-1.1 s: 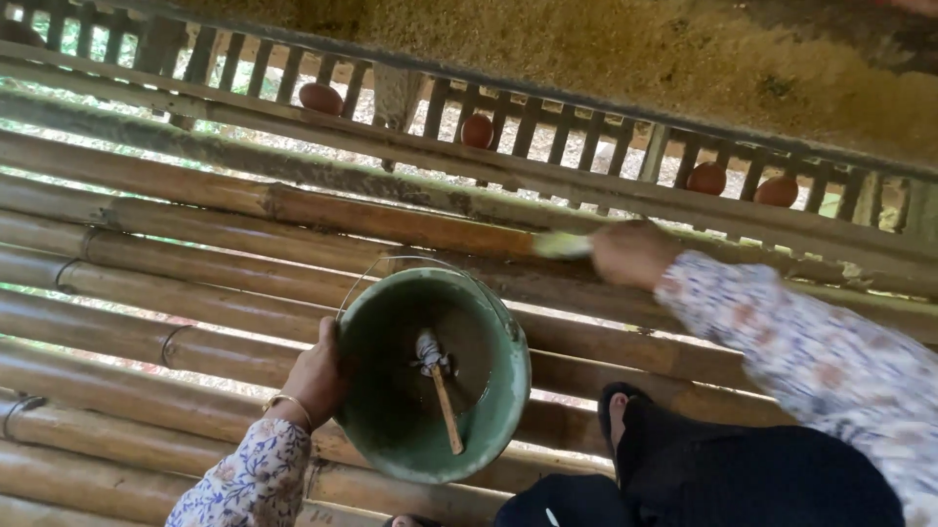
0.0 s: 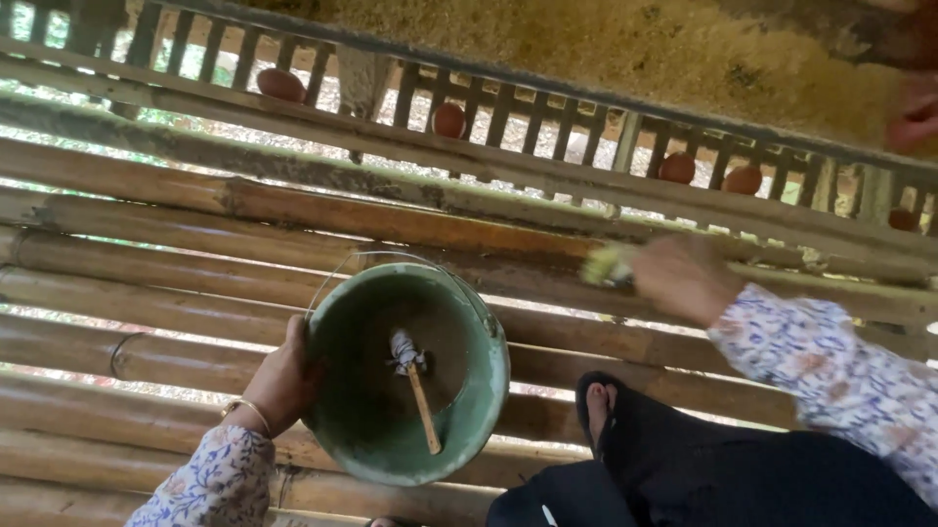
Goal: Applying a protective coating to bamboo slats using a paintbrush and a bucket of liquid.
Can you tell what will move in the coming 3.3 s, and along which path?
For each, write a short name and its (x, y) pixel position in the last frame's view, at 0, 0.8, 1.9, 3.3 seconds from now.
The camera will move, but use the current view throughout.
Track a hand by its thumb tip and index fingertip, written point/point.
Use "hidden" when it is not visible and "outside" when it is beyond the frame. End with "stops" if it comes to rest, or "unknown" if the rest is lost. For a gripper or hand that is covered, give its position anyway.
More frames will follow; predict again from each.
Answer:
paintbrush with pale bristles: (613, 266) (559, 252) (540, 257) (560, 266)
right hand: (632, 276)/(649, 294) (582, 281)/(597, 285) (577, 250)/(576, 296) (559, 278)/(568, 274)

